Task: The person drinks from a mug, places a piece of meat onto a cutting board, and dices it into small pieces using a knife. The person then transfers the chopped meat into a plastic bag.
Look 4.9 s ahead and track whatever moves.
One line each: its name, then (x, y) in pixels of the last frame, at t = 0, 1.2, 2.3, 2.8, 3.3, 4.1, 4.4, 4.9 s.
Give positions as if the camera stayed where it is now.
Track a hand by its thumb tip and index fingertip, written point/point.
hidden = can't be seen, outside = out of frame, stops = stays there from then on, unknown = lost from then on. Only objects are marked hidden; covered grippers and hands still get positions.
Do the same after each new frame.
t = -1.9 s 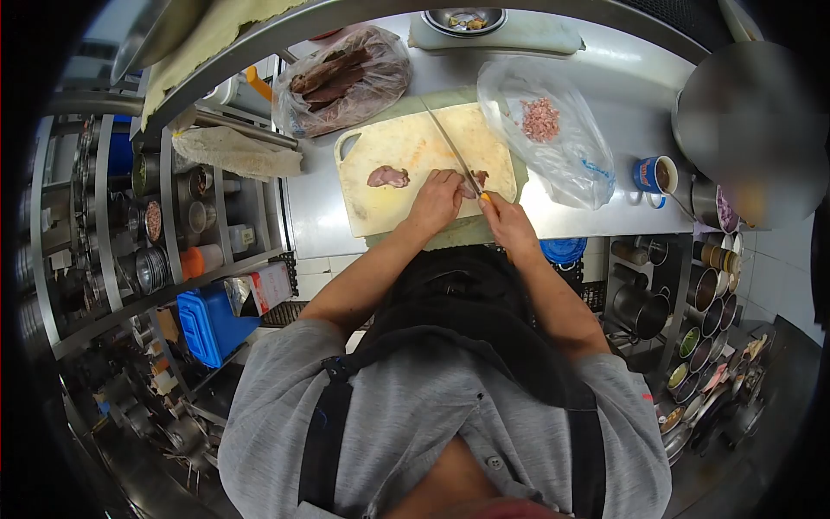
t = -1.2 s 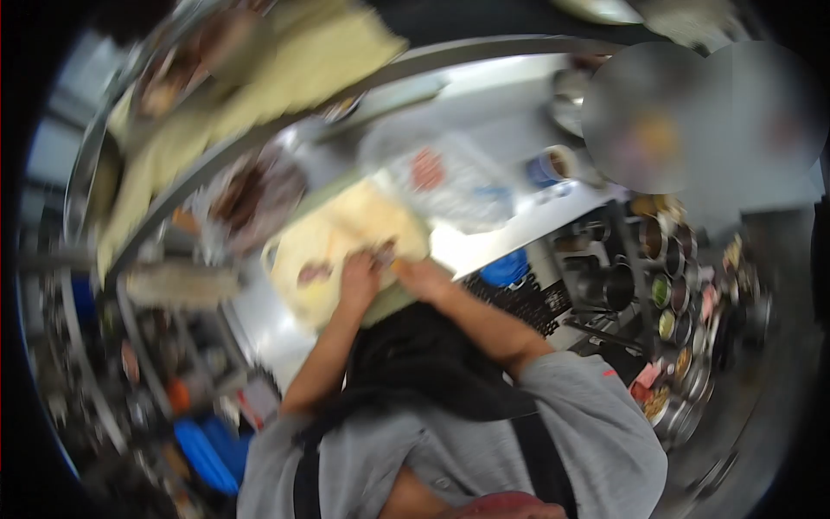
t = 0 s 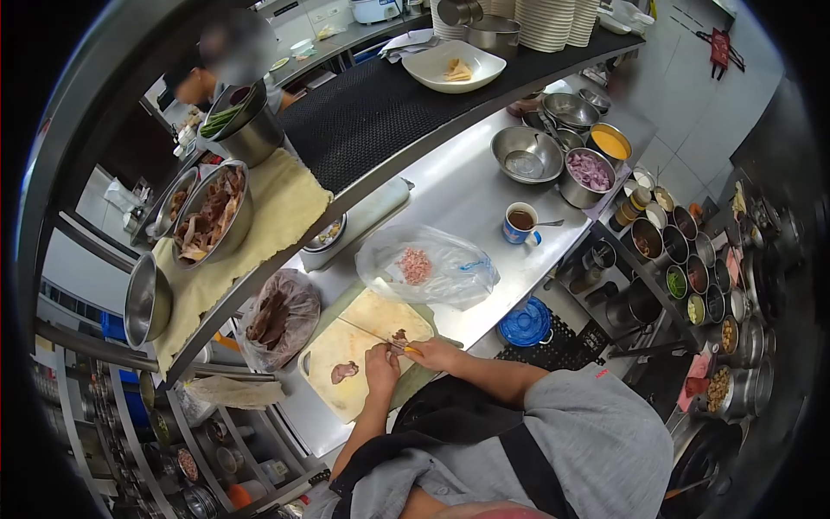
left hand: (393, 355)/(390, 348) (393, 355)/(390, 349) (391, 354)/(387, 347) (388, 356)/(385, 352) (389, 355)/(386, 352) (388, 356)/(386, 352) (388, 358)/(386, 352) (348, 373)/(345, 366)

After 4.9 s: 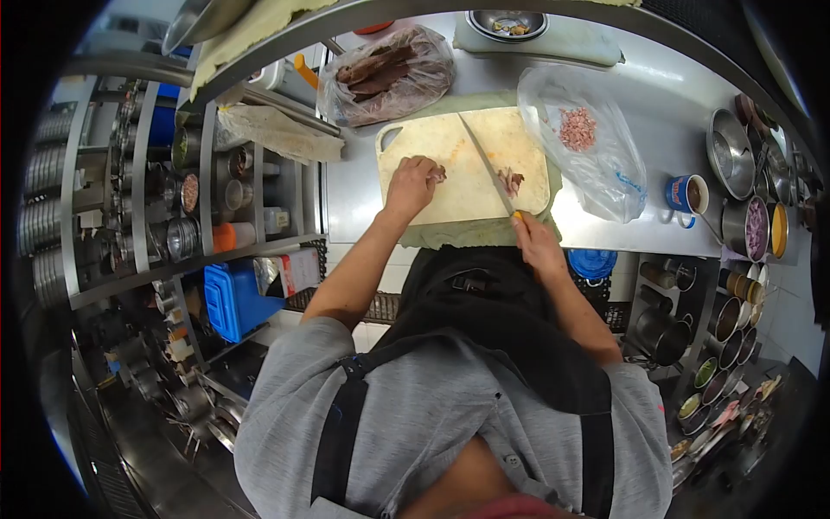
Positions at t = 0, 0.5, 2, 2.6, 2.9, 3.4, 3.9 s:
flat piece of meat: (433, 173) (430, 177) (423, 175) (482, 193) (488, 195) (497, 188) (497, 191)
left hand: (432, 179)/(434, 170) (428, 175)/(425, 168) (425, 180)/(425, 172) (468, 204)/(479, 190) (485, 208)/(484, 181) (491, 200)/(493, 186) (491, 195)/(495, 191)

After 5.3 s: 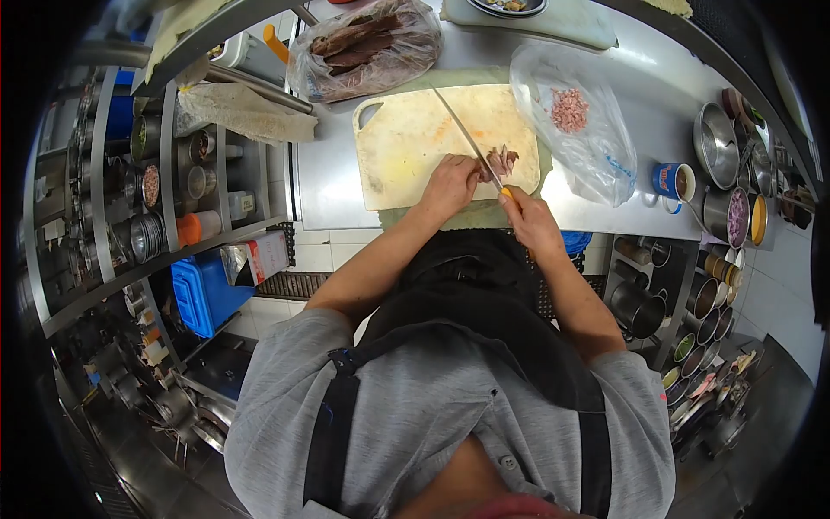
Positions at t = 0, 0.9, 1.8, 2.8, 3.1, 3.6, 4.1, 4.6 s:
yellow-handled knife: (484, 161) (476, 161) (475, 164) (489, 187) (509, 208) (553, 220) (537, 204) (520, 179)
chopped meat pieces: (502, 161) (502, 161) (502, 161) (507, 165) (508, 168) (506, 181) (507, 167) (502, 171)
left hand: (475, 176)/(476, 170) (473, 176)/(474, 172) (471, 180)/(472, 174) (500, 169)/(505, 164) (511, 140)/(517, 135) (495, 183)/(518, 170) (505, 175)/(504, 150) (500, 168)/(498, 159)
right hand: (503, 196)/(505, 192) (494, 196)/(497, 189) (491, 195)/(494, 188) (507, 221)/(517, 200) (522, 251)/(531, 234) (553, 249)/(557, 241) (539, 243)/(543, 234) (529, 215)/(529, 208)

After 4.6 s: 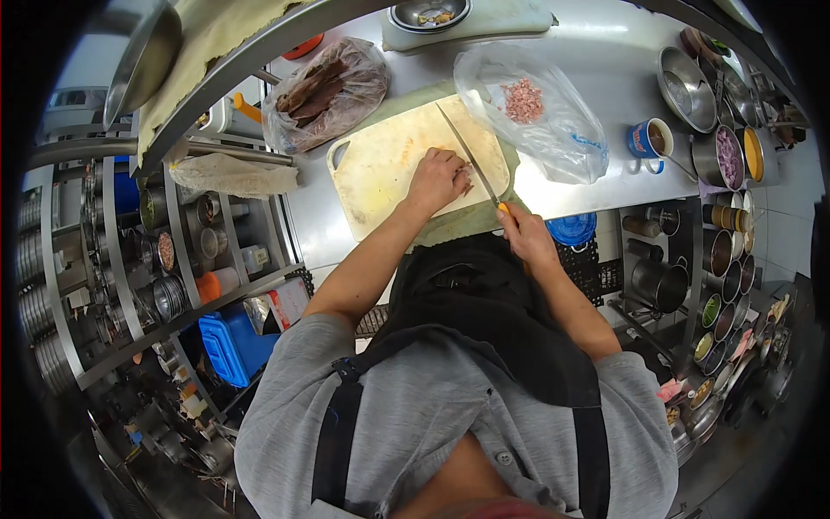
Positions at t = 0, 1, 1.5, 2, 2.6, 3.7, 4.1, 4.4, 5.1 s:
yellow-handled knife: (485, 180) (457, 157) (458, 156) (475, 175) (471, 181) (484, 173) (489, 167) (491, 169) (486, 175)
chopped meat pieces: (463, 178) (459, 172) (458, 177) (461, 176) (461, 172) (464, 173) (470, 163) (471, 163) (458, 177)
left hand: (464, 175)/(461, 167) (458, 175)/(456, 168) (451, 177)/(444, 170) (466, 193)/(455, 165) (453, 181)/(453, 170) (469, 190)/(459, 163) (473, 185)/(475, 179) (467, 173)/(468, 169) (448, 179)/(447, 171)
right hand: (501, 212)/(502, 206) (473, 186)/(477, 183) (477, 186)/(481, 180) (492, 203)/(494, 199) (491, 208)/(493, 202) (499, 200)/(501, 196) (505, 195)/(506, 193) (505, 195)/(509, 188) (504, 206)/(507, 199)

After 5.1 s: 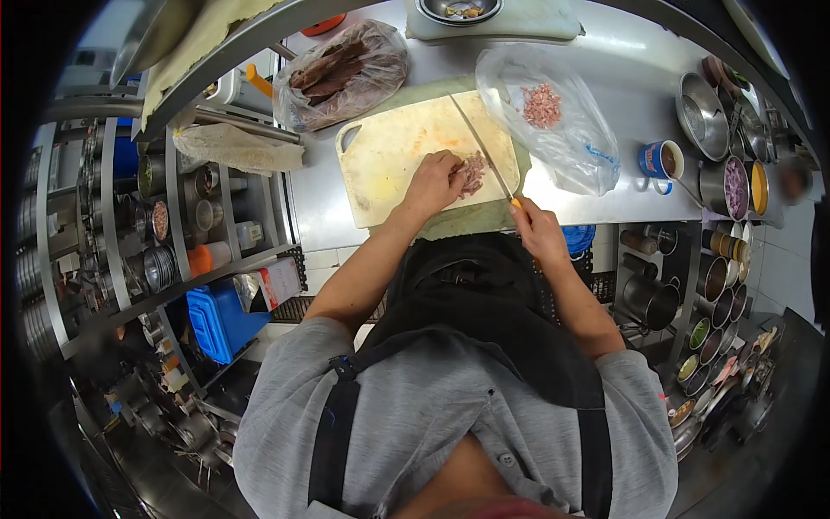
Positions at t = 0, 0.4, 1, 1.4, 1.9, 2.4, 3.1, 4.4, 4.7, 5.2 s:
yellow-handled knife: (498, 175) (487, 197) (467, 163) (479, 189) (464, 163) (464, 178) (467, 186) (467, 164) (471, 176) (469, 187)
chopped meat pieces: (471, 174) (467, 173) (468, 169) (463, 170) (461, 168) (458, 169) stops
left hand: (459, 175)/(458, 166) (459, 180)/(460, 169) (459, 178)/(462, 168) (454, 179)/(454, 170) (454, 179)/(452, 169) (449, 179)/(448, 171) (446, 181)/(446, 177) (442, 190)/(450, 183) (447, 195)/(451, 187) (448, 192)/(444, 180)
right hand: (513, 208)/(516, 202) (507, 230)/(511, 221) (485, 193)/(488, 187) (497, 218)/(499, 212) (481, 193)/(486, 188) (482, 205)/(486, 199) (485, 213)/(489, 207) (484, 192)/(487, 187) (489, 204)/(491, 201) (487, 216)/(489, 211)

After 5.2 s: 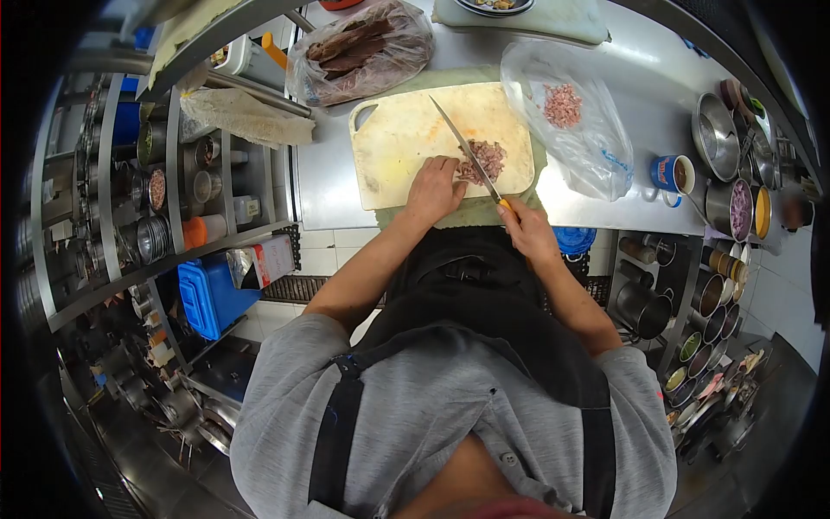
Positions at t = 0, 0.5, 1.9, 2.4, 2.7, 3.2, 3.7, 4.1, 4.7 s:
yellow-handled knife: (485, 178) (479, 182) (457, 164) (513, 152) (532, 193) (519, 208) (483, 180) (570, 200) (533, 214)
chopped meat pieces: (481, 162) (483, 158) (473, 156) (473, 156) (481, 165) (492, 170) (474, 145) (582, 101) (568, 107)
left hand: (462, 181)/(460, 169) (466, 183)/(464, 178) (460, 187)/(460, 180) (479, 190)/(495, 165) (460, 178)/(459, 151) (498, 168)/(490, 139) (482, 138)/(478, 121) (585, 82)/(582, 77) (494, 74)/(492, 69)
right hand: (501, 209)/(503, 204) (496, 214)/(499, 208) (474, 191)/(476, 185) (512, 189)/(511, 188) (534, 233)/(542, 217) (521, 248)/(530, 228) (483, 219)/(493, 195) (555, 244)/(568, 220) (541, 257)/(548, 228)

